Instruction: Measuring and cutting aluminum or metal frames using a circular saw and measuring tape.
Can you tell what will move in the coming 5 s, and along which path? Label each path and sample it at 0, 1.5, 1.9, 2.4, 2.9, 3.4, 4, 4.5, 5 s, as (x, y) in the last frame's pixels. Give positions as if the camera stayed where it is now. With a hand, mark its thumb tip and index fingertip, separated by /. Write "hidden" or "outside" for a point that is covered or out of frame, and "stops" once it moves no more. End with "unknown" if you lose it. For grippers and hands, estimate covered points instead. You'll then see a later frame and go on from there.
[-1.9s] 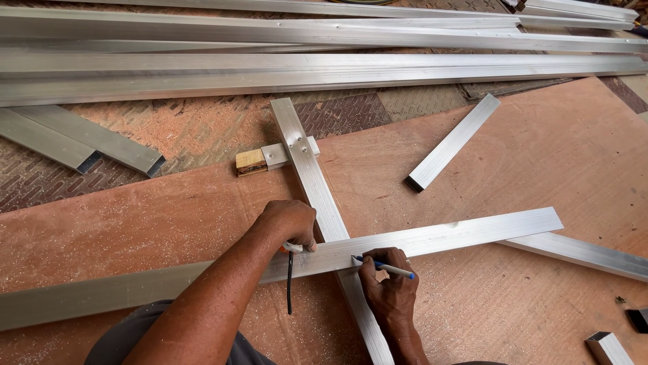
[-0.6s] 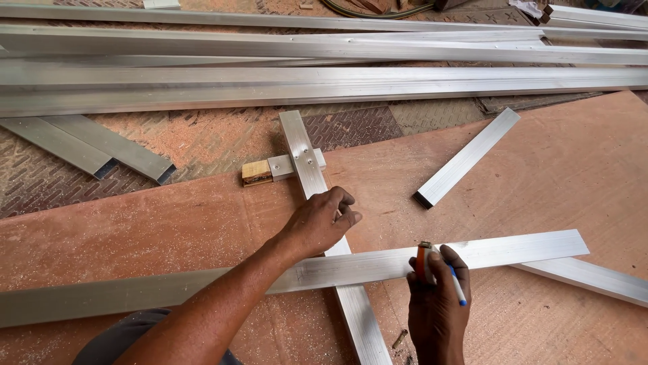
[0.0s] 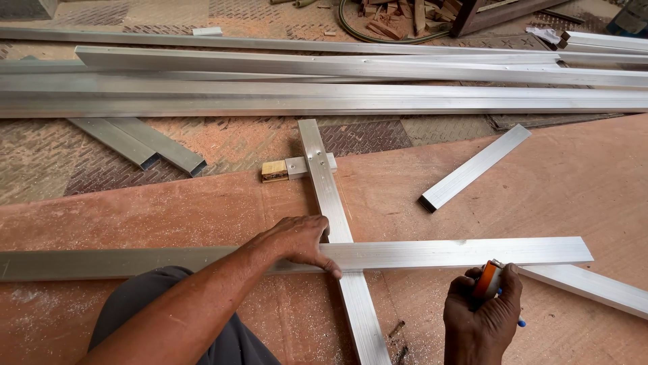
long aluminum tube: (283, 259) (43, 233) outside outside (86, 182) outside stops
long aluminum tube: (597, 287) (597, 287) (597, 287) (597, 287) (597, 287) (597, 287) outside (517, 302) (263, 277)
blue and white pen: (511, 312) hidden hidden (321, 289) (335, 273) outside outside outside (373, 304)
orange tape measure: (489, 280) hidden hidden (307, 284) (309, 265) (610, 344) outside (563, 340) (332, 296)
left hand: (335, 277)/(317, 234) outside/(20, 221) (1, 260)/(29, 242) (195, 261)/(204, 231) (182, 181)/(178, 165) (458, 268)/(460, 241) (502, 280)/(503, 251) (196, 198)/(204, 156) (141, 266)/(142, 183)

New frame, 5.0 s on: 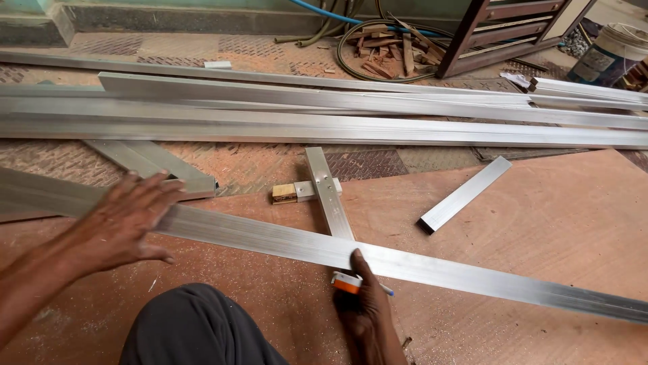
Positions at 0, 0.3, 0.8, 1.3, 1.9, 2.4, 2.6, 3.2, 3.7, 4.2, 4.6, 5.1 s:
long aluminum tube: (304, 245) (257, 244) (297, 258) outside stops
blue and white pen: (383, 288) (283, 272) (339, 284) (347, 301) (375, 283) (347, 288) (329, 288) (304, 248) (132, 234) (59, 263) (44, 269) (42, 269)
orange tape measure: (346, 283) (253, 285) (306, 282) (311, 296) (356, 284) (331, 290) (313, 291) (260, 257) (118, 251) (65, 274) (61, 275) (57, 275)
left hand: (166, 261)/(172, 185) (215, 275)/(222, 235) (103, 286)/(109, 246) (231, 249)/(223, 237) (339, 299)/(341, 275) (325, 290)/(314, 282) (296, 291)/(280, 283) outside (18, 256)/(31, 259) outside outside outside
right hand: (360, 252)/(353, 260) (259, 255)/(254, 264) (311, 272)/(311, 267) (333, 271)/(306, 272) (391, 264)/(353, 257) (319, 300)/(330, 272) (297, 293)/(307, 275) (277, 255)/(280, 251) (110, 251)/(125, 249) (28, 276)/(49, 270) (27, 277)/(42, 274) (29, 281)/(41, 277)

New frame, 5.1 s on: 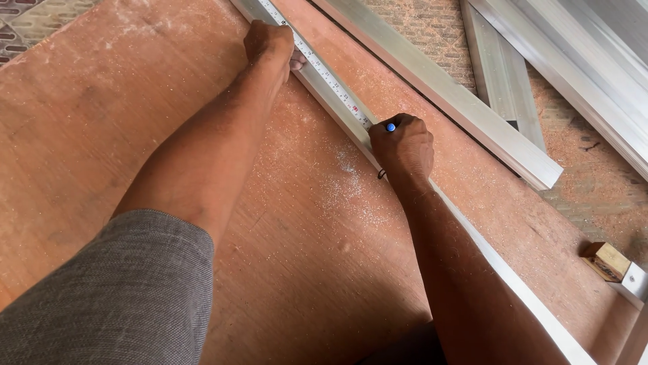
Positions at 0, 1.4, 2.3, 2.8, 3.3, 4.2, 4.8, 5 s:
blue and white pen: (390, 128) (489, 208) outside (556, 299) (622, 314) (565, 304) (540, 309) outside
orange tape measure: (380, 134) (467, 230) outside (528, 305) (585, 326) (533, 301) (527, 311) outside
left hand: (283, 33)/(280, 37) (357, 92)/(334, 75) (345, 88)/(322, 65) (332, 66)/(311, 44) (340, 66)/(316, 41) (407, 145)/(400, 109) (446, 261)/(458, 237) (448, 258)/(461, 236)
right hand: (377, 130)/(380, 132) (459, 216)/(460, 220) outside (515, 282)/(509, 281) (568, 290)/(562, 295) (527, 287)/(523, 287) (517, 296)/(521, 299) (567, 362)/(569, 362)

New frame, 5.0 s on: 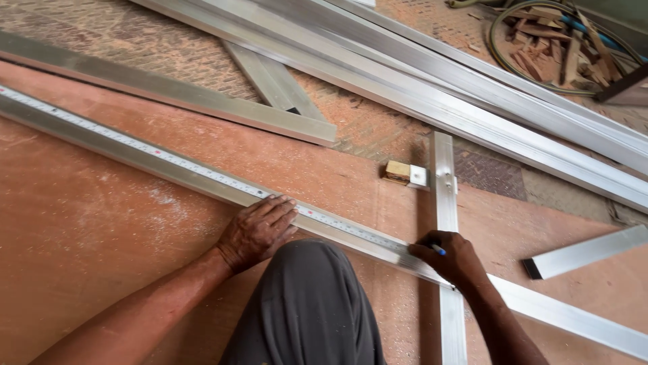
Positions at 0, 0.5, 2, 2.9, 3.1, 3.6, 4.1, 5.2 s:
blue and white pen: (437, 248) (507, 278) (514, 266) (500, 266) (500, 265) (498, 265) (498, 264) (486, 270)
orange tape measure: (423, 253) (492, 280) (480, 274) (470, 273) (471, 273) (470, 273) (471, 272) (466, 270)
left hand: (293, 230)/(294, 209) (322, 211)/(319, 191) (492, 316)/(486, 300) (485, 310)/(499, 289) (484, 310)/(499, 289) (485, 311)/(498, 288) (486, 310)/(498, 289) (381, 248)/(377, 225)
right hand: (414, 251)/(419, 251) (483, 280)/(490, 279) (498, 253)/(479, 253) (485, 262)/(476, 259) (486, 262)/(476, 258) (484, 261)/(476, 258) (484, 260)/(476, 256) (475, 279)/(461, 269)

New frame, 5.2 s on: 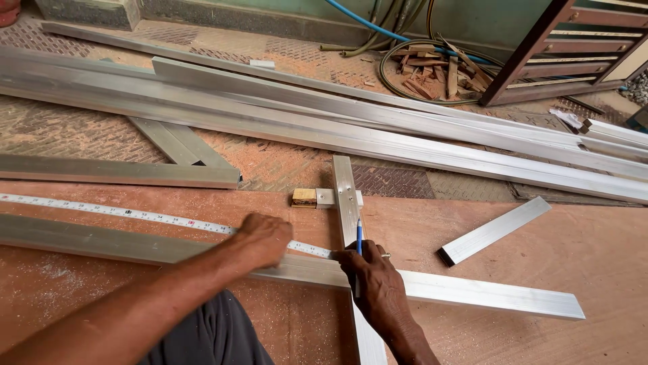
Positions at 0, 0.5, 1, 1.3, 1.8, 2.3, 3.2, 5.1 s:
long aluminum tube: (283, 268) (283, 268) (283, 268) (283, 268) (284, 260) (296, 223) (263, 199) hidden
blue and white pen: (358, 253) (293, 253) (238, 205) (290, 218) (515, 352) (567, 340) (538, 289) (378, 271)
orange tape measure: (349, 260) (288, 259) (232, 215) (275, 222) outside hidden hidden hidden
short aluminum tube: (495, 230) (495, 230) (495, 230) (495, 230) (495, 230) (495, 230) (549, 298) (549, 310)
left hand: (277, 262)/(269, 242) (27, 191)/(21, 189) (13, 153)/(14, 147) (259, 210)/(265, 193) (313, 293)/(312, 249) (315, 247)/(318, 219) (303, 218)/(297, 190) unknown
right hand: (350, 264)/(340, 259) (279, 262)/(271, 260) (223, 219)/(216, 212) (271, 228)/(274, 217) outside/(496, 349) (541, 324)/(550, 338) (488, 280)/(519, 278) (341, 284)/(370, 254)

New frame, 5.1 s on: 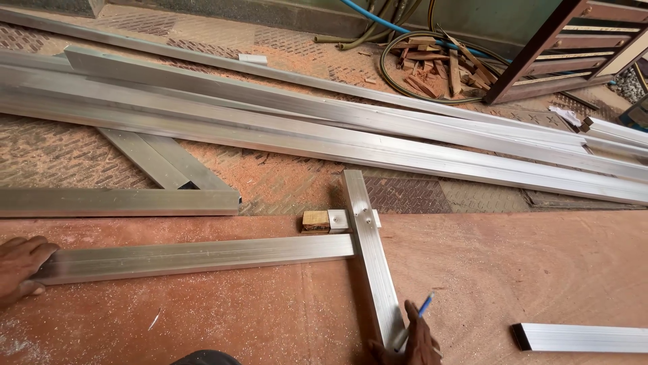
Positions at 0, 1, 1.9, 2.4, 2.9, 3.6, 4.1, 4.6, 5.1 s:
long aluminum tube: hidden (228, 250) (260, 240) (283, 241) (295, 242) stops
blue and white pen: (415, 318) (408, 328) (408, 326) (408, 329) (397, 331) stops
aluminum T-square with wooden block: (374, 259) (368, 257) (369, 252) (367, 257) (358, 260) stops
right hand: (371, 334)/(403, 296) (372, 343)/(403, 309) (375, 342)/(403, 307) (373, 349)/(401, 313) (365, 352)/(393, 313) (361, 350)/(390, 311) (363, 351)/(391, 312) (362, 346)/(388, 309) (365, 344)/(392, 307)

